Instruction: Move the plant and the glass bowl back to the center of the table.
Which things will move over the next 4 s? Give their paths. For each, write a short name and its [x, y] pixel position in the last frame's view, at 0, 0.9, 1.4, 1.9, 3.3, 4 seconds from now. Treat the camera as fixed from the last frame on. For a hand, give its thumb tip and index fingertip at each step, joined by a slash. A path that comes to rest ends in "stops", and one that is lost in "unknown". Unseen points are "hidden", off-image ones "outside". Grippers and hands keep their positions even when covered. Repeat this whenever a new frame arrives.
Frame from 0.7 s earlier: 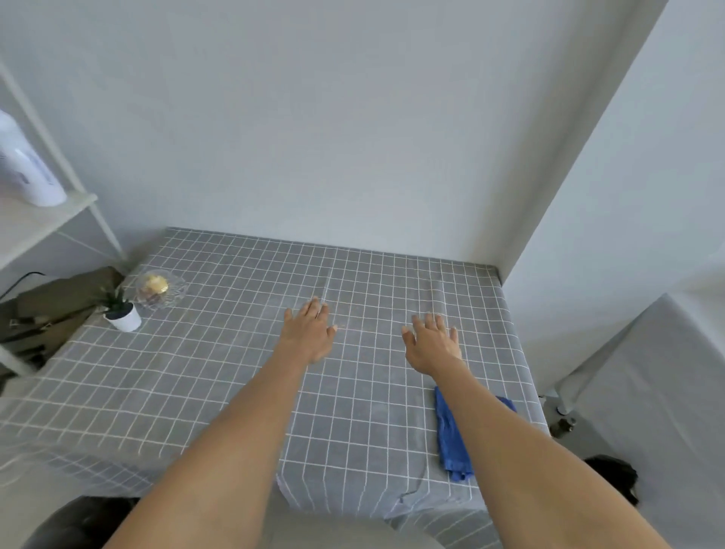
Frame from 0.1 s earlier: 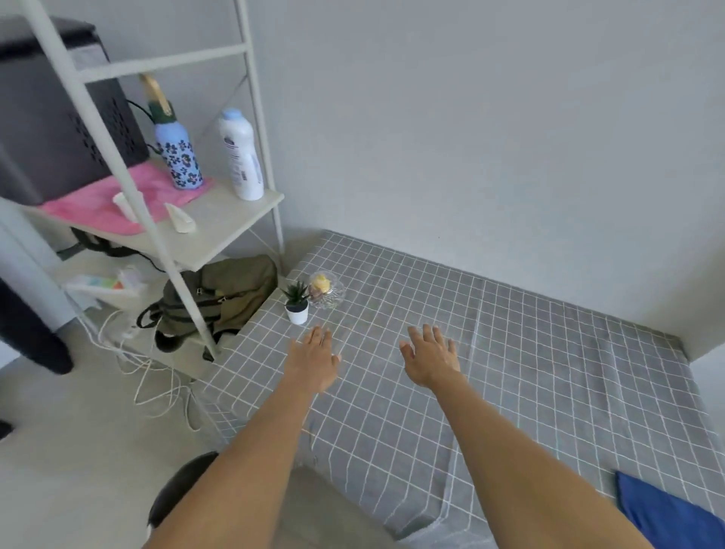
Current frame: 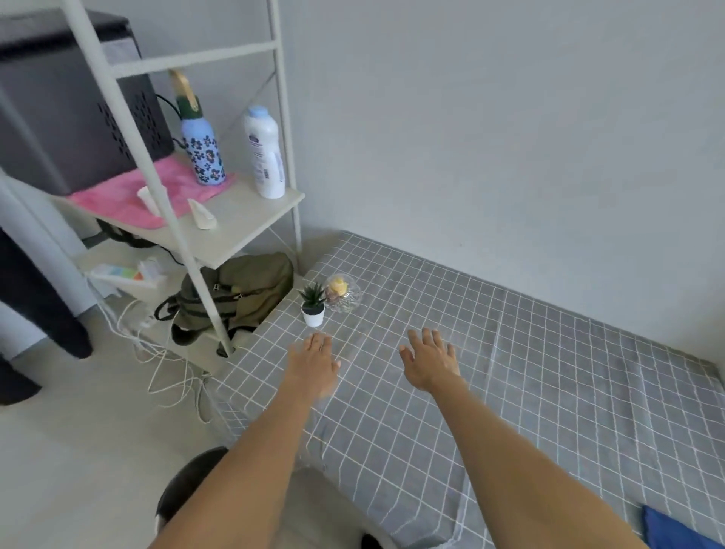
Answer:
small succulent in white pot: [313, 307] [313, 307] [315, 306] [315, 310] [465, 317] [488, 310]
clear glass bowl with decorations: [341, 292] [341, 292] [340, 291] [339, 293] [508, 338] [521, 327]
left hand: [337, 357]/[328, 331] [331, 315]/[302, 305] [330, 309]/[310, 298] [330, 313]/[310, 306] [475, 332]/[461, 307] [499, 322]/[480, 302]
right hand: [403, 344]/[410, 326] [333, 302]/[348, 270] [329, 310]/[343, 275] [328, 311]/[344, 277] [489, 343]/[525, 327] [498, 330]/[540, 317]

